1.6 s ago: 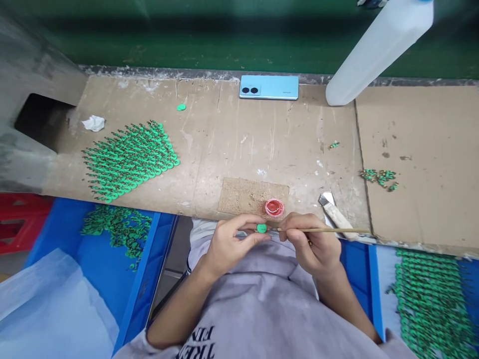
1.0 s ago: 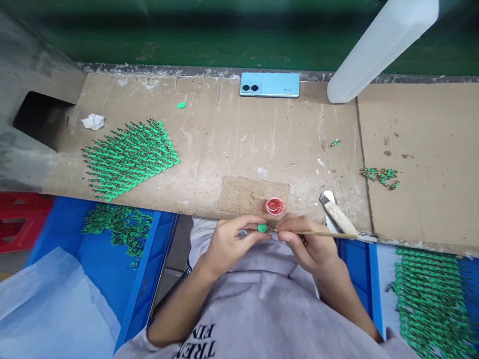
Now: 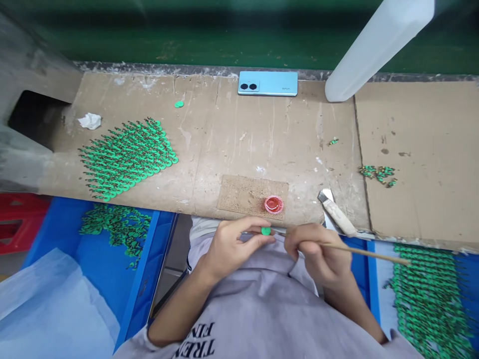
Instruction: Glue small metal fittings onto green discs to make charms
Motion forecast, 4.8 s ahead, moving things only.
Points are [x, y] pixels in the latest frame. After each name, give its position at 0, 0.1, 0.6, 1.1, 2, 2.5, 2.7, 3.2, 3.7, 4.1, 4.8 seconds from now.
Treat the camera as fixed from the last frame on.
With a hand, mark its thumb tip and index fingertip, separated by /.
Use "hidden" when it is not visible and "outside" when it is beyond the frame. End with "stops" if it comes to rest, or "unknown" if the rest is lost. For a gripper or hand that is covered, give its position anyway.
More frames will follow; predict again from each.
thin wooden glue applicator: [341, 248] [382, 237] [340, 207] [334, 205] [314, 247] [308, 246] [309, 249] [309, 253] [313, 253] [311, 250] [310, 246]
green disc: [266, 230] [264, 230] [260, 225] [262, 223] [270, 230] [271, 236] [272, 241] [273, 256] stops
small green and bronze fitting: hidden hidden hidden [313, 192] [278, 232] [275, 236] [276, 239] [276, 250] [279, 252] [280, 251] [279, 247]
left hand: [272, 237]/[272, 229] [273, 238]/[270, 228] [269, 232]/[267, 222] [269, 230]/[268, 220] [280, 238]/[277, 225] [284, 244]/[279, 235] [285, 249]/[279, 241] [286, 270]/[274, 260] [287, 266]/[274, 261] [290, 270]/[266, 261] [286, 262]/[262, 267]
right hand: [307, 244]/[289, 248] [348, 224]/[322, 231] [318, 199]/[315, 185] [312, 195]/[315, 189] [285, 238]/[280, 239] [286, 239]/[275, 242] [288, 243]/[278, 247] [285, 252]/[279, 260] [287, 254]/[283, 262] [284, 253]/[281, 256] [280, 253]/[283, 243]

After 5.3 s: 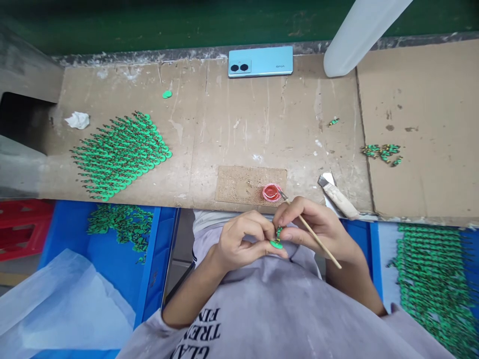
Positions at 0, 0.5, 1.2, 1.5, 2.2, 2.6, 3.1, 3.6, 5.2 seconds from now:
green disc: [276, 244] [278, 245] [278, 244] [278, 242] [276, 242] [276, 243] [278, 240] [278, 239] [109, 110]
small green and bronze fitting: [278, 233] [279, 234] [279, 233] [278, 231] [279, 231] [278, 233] [280, 231] [280, 231] [101, 100]
left hand: [290, 256]/[259, 248] [285, 246]/[264, 252] [293, 255]/[264, 249] [292, 254]/[263, 248] [285, 247]/[253, 252] [288, 249]/[252, 255] [291, 250]/[262, 247] [289, 245]/[260, 243] [121, 97]/[118, 95]
right hand: [281, 238]/[284, 229] [282, 237]/[283, 229] [279, 235]/[282, 227] [279, 235]/[281, 226] [279, 236]/[287, 228] [277, 236]/[285, 229] [276, 228]/[285, 226] [275, 227]/[286, 225] unknown

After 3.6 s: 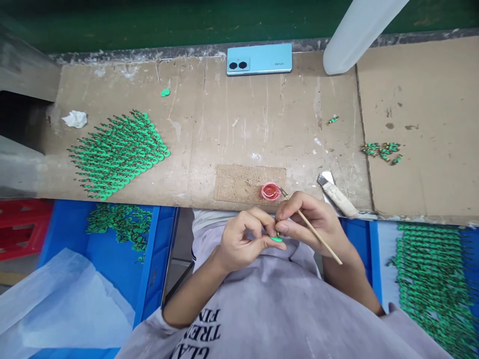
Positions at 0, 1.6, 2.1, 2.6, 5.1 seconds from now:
green disc: [276, 238] [106, 109] hidden hidden hidden
small green and bronze fitting: [278, 230] [98, 98] hidden hidden hidden
left hand: [287, 244]/[258, 243] [118, 96]/[115, 93] [132, 107]/[130, 103] [96, 59]/[92, 49] unknown

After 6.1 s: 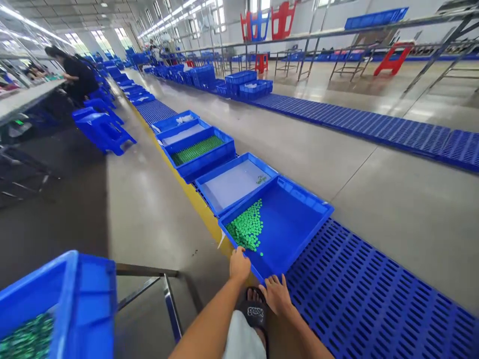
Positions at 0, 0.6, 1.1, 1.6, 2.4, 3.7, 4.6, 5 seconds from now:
blue plastic tray of green discs: [275, 226] [290, 251] [291, 251] [291, 251] [280, 238] hidden hidden hidden
handful of green discs: hidden [270, 281] [270, 278] [264, 263] [260, 259] hidden hidden hidden
left hand: [252, 253]/[247, 250] [262, 269]/[256, 264] unknown
right hand: [262, 289]/[262, 286] [273, 280]/[277, 271] [260, 281]/[263, 276] [258, 274]/[256, 266] [293, 288]/[297, 288] unknown

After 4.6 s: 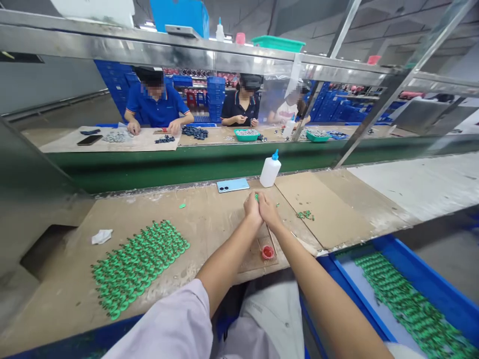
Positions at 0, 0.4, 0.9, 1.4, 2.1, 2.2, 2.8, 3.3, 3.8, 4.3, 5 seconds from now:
thin wooden glue applicator: [271, 238] [271, 238] [271, 238] [271, 238] [288, 227] [309, 214] [316, 235] [310, 231] [294, 228] [285, 229] [279, 233]
handful of green discs: [257, 198] [237, 199] [249, 215] [255, 218] [249, 213] stops
green disc: hidden hidden hidden hidden hidden hidden hidden hidden [252, 248] [252, 255] [259, 265]
left hand: [255, 186]/[257, 188] [241, 191]/[241, 191] [255, 208]/[252, 205] [250, 219]/[251, 210] [245, 218]/[247, 216] [247, 222]/[248, 218] [259, 228]/[260, 223] [256, 216]/[258, 219] [257, 247]/[252, 243] [257, 257]/[254, 252] [262, 267]/[260, 262]
right hand: [260, 189]/[256, 190] [237, 197]/[238, 195] [304, 234]/[299, 232] [303, 249]/[297, 246] [287, 221]/[291, 227] [299, 214]/[300, 220] [303, 239]/[299, 234] [302, 235]/[292, 228] [279, 240]/[278, 241] [279, 240]/[278, 249] [269, 245]/[270, 253]

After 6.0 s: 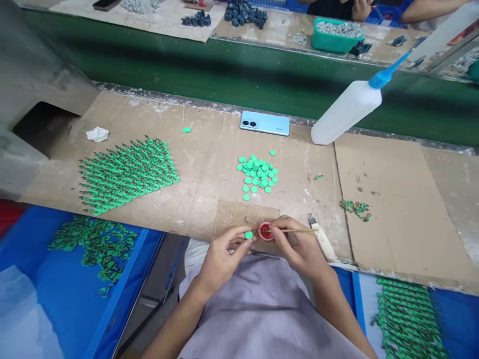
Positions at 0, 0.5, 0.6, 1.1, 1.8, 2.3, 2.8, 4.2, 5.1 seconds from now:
thin wooden glue applicator: [293, 230] [304, 252] [299, 252] [297, 252] [297, 252] [277, 279] [314, 253] [287, 287] [340, 275]
green disc: [249, 235] [253, 241] [253, 243] [254, 243] [255, 244] [255, 243] [250, 235] [252, 238] [253, 248]
left hand: [253, 241]/[253, 231] [256, 248]/[258, 236] [256, 250]/[259, 237] [257, 250]/[261, 237] [257, 251]/[261, 238] [257, 251]/[262, 240] [255, 241]/[256, 231] [252, 245]/[258, 235] [256, 253]/[258, 244]
right hand: [273, 229]/[268, 232] [281, 247]/[272, 251] [276, 247]/[268, 252] [271, 245]/[266, 253] [270, 244]/[265, 253] [255, 258]/[257, 267] [280, 246]/[275, 248] [270, 262]/[251, 258] [307, 255]/[299, 249]

